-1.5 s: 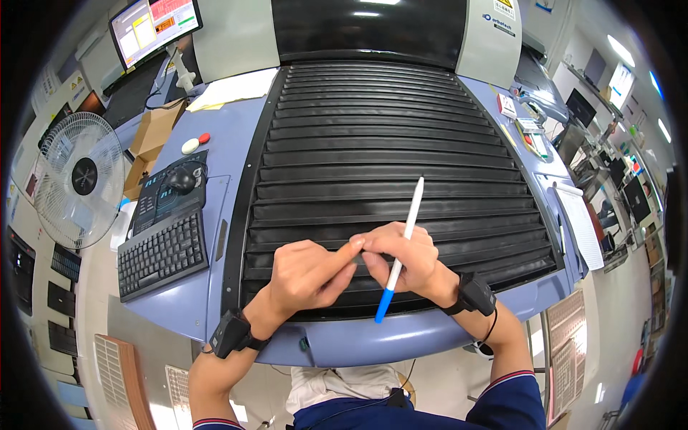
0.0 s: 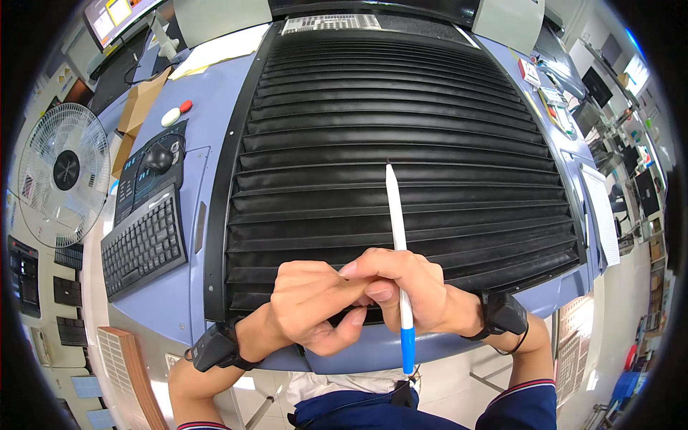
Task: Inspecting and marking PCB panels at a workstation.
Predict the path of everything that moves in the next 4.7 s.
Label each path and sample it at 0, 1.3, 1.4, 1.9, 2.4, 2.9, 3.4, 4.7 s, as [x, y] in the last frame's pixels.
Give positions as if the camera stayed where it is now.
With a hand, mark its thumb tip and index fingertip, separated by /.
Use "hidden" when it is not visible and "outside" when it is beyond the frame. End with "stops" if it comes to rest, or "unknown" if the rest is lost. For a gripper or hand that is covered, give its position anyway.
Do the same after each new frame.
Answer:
white pen with blue cap: [401, 267] [437, 155] [464, 180] [401, 198] [390, 202] [377, 201] [382, 200] [394, 282]
copper-patterned PCB panel: [331, 24] [356, 46] [419, 69] [335, 147] [333, 152] [348, 148] [349, 151] hidden
left hand: [355, 303]/[373, 282] [256, 179]/[234, 135] [324, 203]/[314, 156] [279, 184]/[272, 165] [288, 202]/[260, 174] [140, 275]/[127, 263] [243, 235]/[240, 221] [362, 318]/[367, 314]
right hand: [363, 289]/[350, 264] [407, 143]/[408, 134] [424, 141]/[413, 139] [375, 197]/[372, 174] [367, 214]/[376, 179] [356, 220]/[373, 187] [359, 213]/[369, 188] [366, 313]/[369, 296]

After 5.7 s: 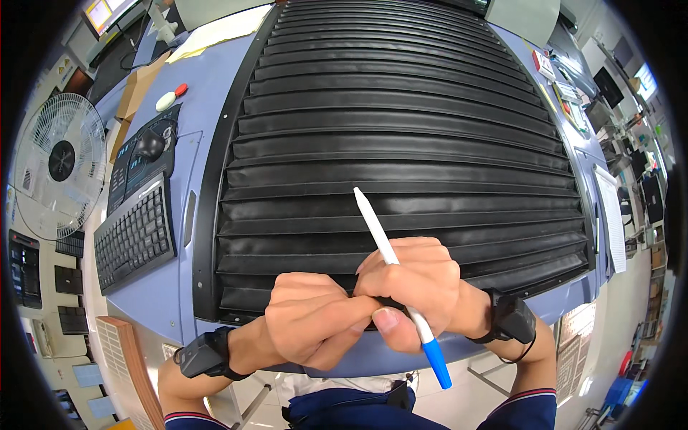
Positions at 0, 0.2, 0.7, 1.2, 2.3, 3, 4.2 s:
white pen with blue cap: [400, 285] [400, 283] [400, 285] [395, 279] [469, 152] [424, 157] [427, 339]
copper-patterned PCB panel: hidden hidden hidden hidden [271, 116] [271, 142] [244, 327]
left hand: [362, 311]/[374, 306] [361, 309]/[372, 304] [364, 308]/[371, 305] [359, 301]/[370, 296] [267, 156]/[252, 142] [231, 133]/[205, 120] [229, 384]/[203, 361]
right hand: [371, 307]/[365, 291] [370, 303]/[365, 289] [373, 303]/[366, 290] [366, 302]/[361, 287] [431, 141]/[438, 135] [407, 155]/[401, 131] [381, 329]/[386, 331]

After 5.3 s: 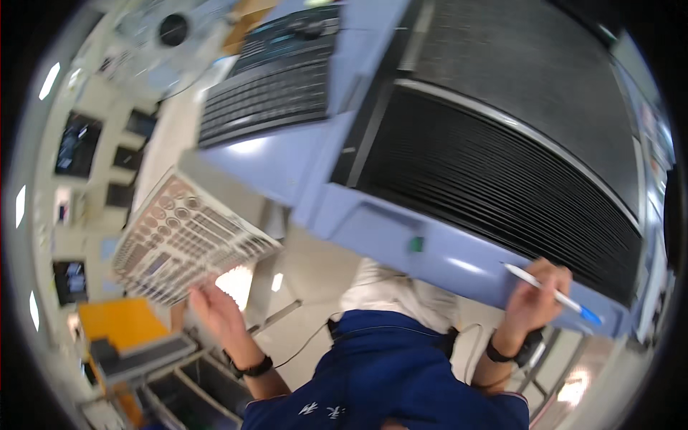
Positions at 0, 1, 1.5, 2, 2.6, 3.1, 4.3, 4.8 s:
white pen with blue cap: [553, 292] [597, 352] [577, 373] [566, 383] [531, 407] [533, 409] [547, 397] [570, 376]
copper-patterned PCB panel: [188, 239] [234, 272] stops
left hand: [193, 291]/[195, 279] [236, 293]/[242, 286] [257, 256]/[245, 250] [254, 246]/[251, 241] [248, 220]/[238, 219] [237, 193]/[231, 184] [240, 190]/[234, 180] [247, 184]/[241, 173]
right hand: [550, 276]/[539, 282] [599, 366]/[606, 361] [583, 374]/[580, 383] [554, 392]/[555, 399] [532, 409]/[539, 407] [534, 414]/[544, 411] [553, 387]/[555, 390] [569, 370]/[570, 375]

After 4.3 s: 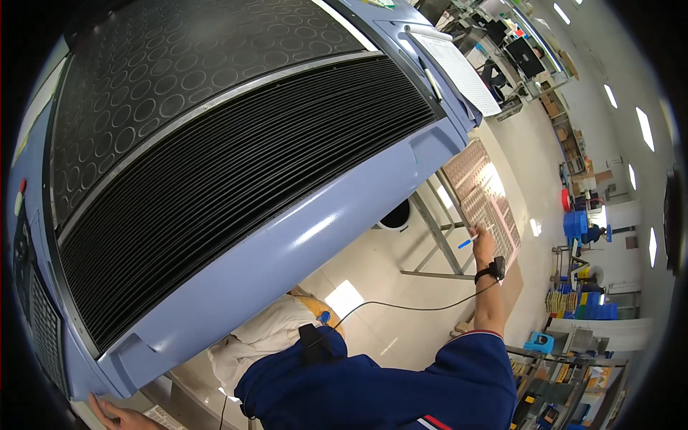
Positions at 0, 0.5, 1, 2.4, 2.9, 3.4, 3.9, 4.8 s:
white pen with blue cap: [475, 236] [473, 204] [476, 243] [316, 246] [248, 225] [126, 272] [131, 168] [127, 196]
copper-patterned PCB panel: [489, 224] [491, 221] [489, 233] [170, 120] [112, 106] [66, 189] [111, 131] [101, 146]
left hand: [97, 402]/[91, 398] [92, 397]/[86, 392] [89, 400]/[77, 394] [110, 386]/[93, 366] [107, 385]/[92, 365] [109, 385]/[96, 364] [109, 387]/[96, 366] [76, 379]/[72, 370]
right hand: [470, 227]/[475, 225] [467, 202]/[472, 203] [465, 240]/[476, 230] [234, 168]/[223, 161] [151, 161]/[157, 192] [88, 284]/[84, 252] [116, 194]/[117, 151] [116, 228]/[112, 178]

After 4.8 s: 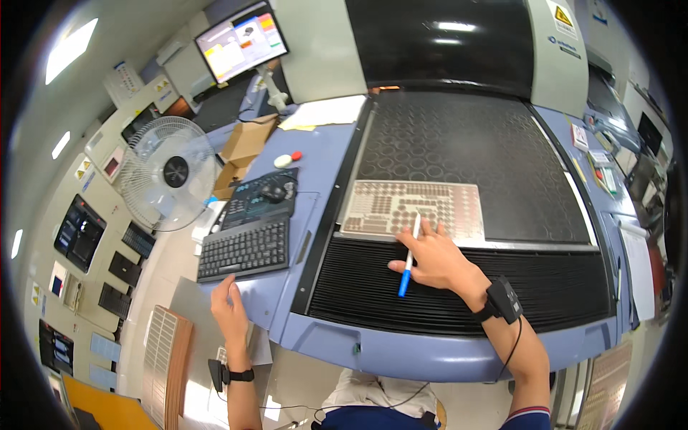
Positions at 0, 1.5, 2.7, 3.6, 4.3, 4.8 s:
white pen with blue cap: [411, 255] [452, 267] [448, 285] [450, 273] [462, 271] [452, 272]
copper-patterned PCB panel: [412, 211] hidden hidden hidden hidden [373, 105]
left hand: [233, 287]/[235, 280] [417, 256]/[419, 241] [418, 281]/[416, 271] [417, 275]/[420, 267] [428, 279]/[431, 272] [410, 258]/[414, 246]
right hand: [391, 266]/[403, 234] [436, 250]/[433, 230] [430, 266]/[431, 254] [435, 262]/[426, 245] [450, 259]/[440, 238] [430, 257]/[426, 238]

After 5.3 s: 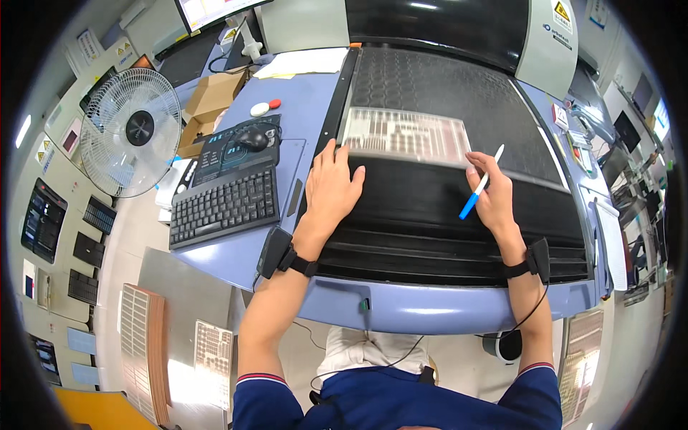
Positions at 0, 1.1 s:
white pen with blue cap: [482, 183] [452, 202]
copper-patterned PCB panel: [406, 137] [439, 165]
left hand: [360, 168]/[345, 145] [372, 182]/[366, 162]
right hand: [469, 170]/[471, 153] [437, 195]/[440, 178]

